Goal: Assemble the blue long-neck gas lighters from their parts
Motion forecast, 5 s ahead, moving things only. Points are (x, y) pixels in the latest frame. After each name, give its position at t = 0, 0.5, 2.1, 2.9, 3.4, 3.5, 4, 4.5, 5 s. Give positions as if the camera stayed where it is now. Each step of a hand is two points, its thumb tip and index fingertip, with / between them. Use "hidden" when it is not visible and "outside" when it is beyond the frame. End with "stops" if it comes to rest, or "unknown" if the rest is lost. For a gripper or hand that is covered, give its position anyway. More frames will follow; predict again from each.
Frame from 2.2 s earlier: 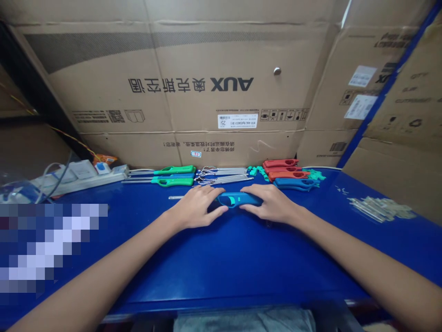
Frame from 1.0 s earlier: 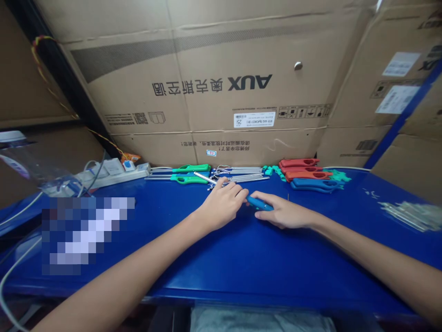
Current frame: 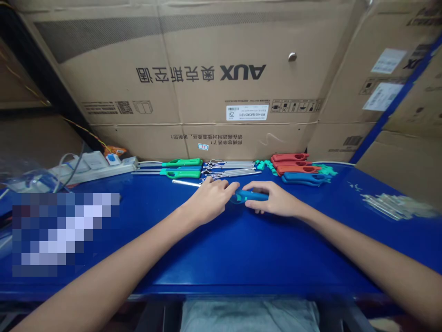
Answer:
blue long-neck gas lighter: (236, 196) (236, 199) (226, 194) stops
left hand: (224, 194)/(234, 190) (221, 198)/(230, 196) (225, 199)/(223, 197) (238, 204)/(228, 192) (239, 208)/(235, 194) (239, 208)/(235, 194) (239, 209)/(235, 194) (239, 208)/(234, 194) (239, 207)/(234, 198)
right hand: (245, 206)/(240, 193) (246, 203)/(240, 196) (353, 175)/(352, 174) unknown

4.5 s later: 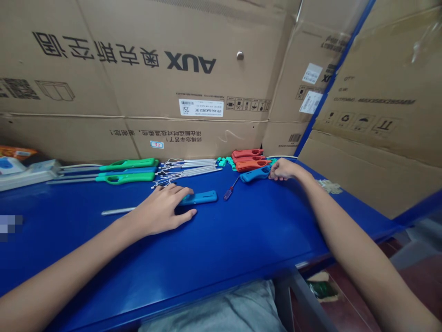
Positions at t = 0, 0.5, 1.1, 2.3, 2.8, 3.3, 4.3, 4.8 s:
blue long-neck gas lighter: (183, 199) (183, 199) (182, 203) (183, 213) (184, 213) (184, 212) (187, 214) (193, 213)
left hand: (195, 210)/(193, 196) (195, 209)/(192, 199) (194, 208)/(192, 199) (198, 211)/(194, 207) (198, 213)/(195, 208) (198, 214)/(195, 209) (200, 215)/(197, 209) (204, 217)/(198, 212)
right hand: (273, 178)/(271, 179) (261, 177)/(264, 177) (251, 181)/(256, 180) (210, 197)/(211, 200) (209, 200)/(209, 204) (215, 205)/(208, 206) (211, 203)/(214, 207) (210, 201)/(215, 205)

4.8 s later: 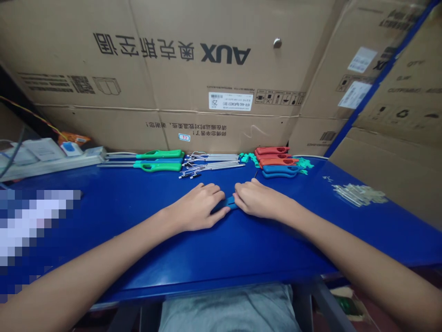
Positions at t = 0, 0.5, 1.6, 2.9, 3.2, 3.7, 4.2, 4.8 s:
blue long-neck gas lighter: (218, 205) (206, 207) (212, 207) stops
small screwdriver with purple-red handle: hidden (248, 189) (242, 171) (238, 173) (237, 173) (234, 176) stops
left hand: (229, 209)/(222, 204) (217, 211)/(213, 203) (228, 212)/(230, 204) stops
right hand: (235, 195)/(239, 199) (252, 193)/(245, 189) (241, 171)/(249, 165) (237, 182)/(242, 163) (236, 185)/(237, 160) (234, 190)/(231, 168) (230, 191)/(231, 179) (225, 191)/(233, 190)

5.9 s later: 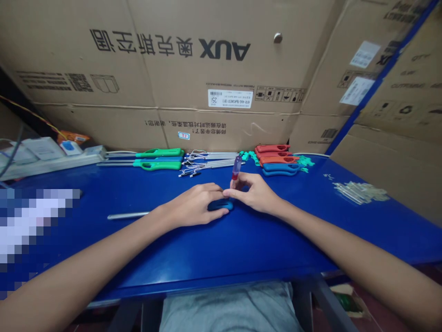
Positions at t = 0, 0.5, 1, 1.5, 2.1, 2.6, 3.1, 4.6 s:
left hand: (228, 210)/(229, 202) (228, 210)/(230, 200) (228, 210)/(230, 200) (227, 210)/(227, 202) (228, 210)/(232, 183) (243, 189)/(234, 183) (243, 186)/(237, 186) (242, 184)/(235, 186)
right hand: (224, 193)/(231, 192) (227, 193)/(226, 192) (228, 194)/(229, 195) (226, 193)/(230, 196) (222, 192)/(239, 199) (229, 191)/(241, 196) (233, 190)/(245, 196) (232, 193)/(235, 192)

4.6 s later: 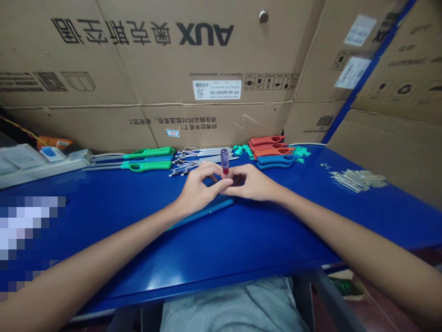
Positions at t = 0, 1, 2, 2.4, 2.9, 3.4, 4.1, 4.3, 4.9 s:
right hand: (223, 191)/(227, 189) (222, 197)/(226, 190) (227, 198)/(224, 194) (223, 196)/(232, 191) (228, 195)/(224, 191) (222, 200)/(230, 189) (222, 197)/(229, 189) (227, 195)/(222, 191) (227, 197)/(224, 192)

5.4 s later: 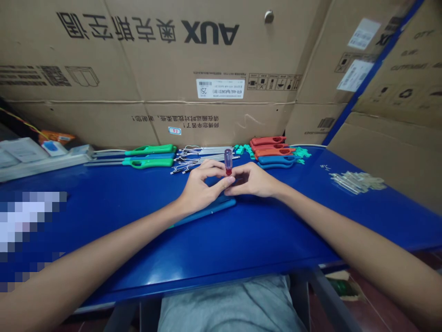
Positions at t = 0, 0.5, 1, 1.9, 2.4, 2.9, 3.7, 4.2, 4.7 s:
blue long-neck gas lighter: (200, 214) (200, 214) (200, 214) (200, 214) (200, 214) (200, 214) (205, 202) stops
left hand: (234, 179)/(232, 180) (233, 179)/(231, 181) (233, 179)/(232, 181) (235, 179)/(229, 181) (238, 180)/(229, 181) (234, 180)/(232, 171) (221, 209)/(217, 199) (224, 206)/(218, 198) (224, 204)/(220, 194)
right hand: (227, 196)/(226, 188) (226, 197)/(228, 190) (222, 197)/(227, 193) (222, 198)/(229, 191) (229, 192)/(230, 191) (224, 193)/(232, 193) (226, 189)/(231, 191) (229, 192)/(227, 172) (228, 187)/(232, 184)

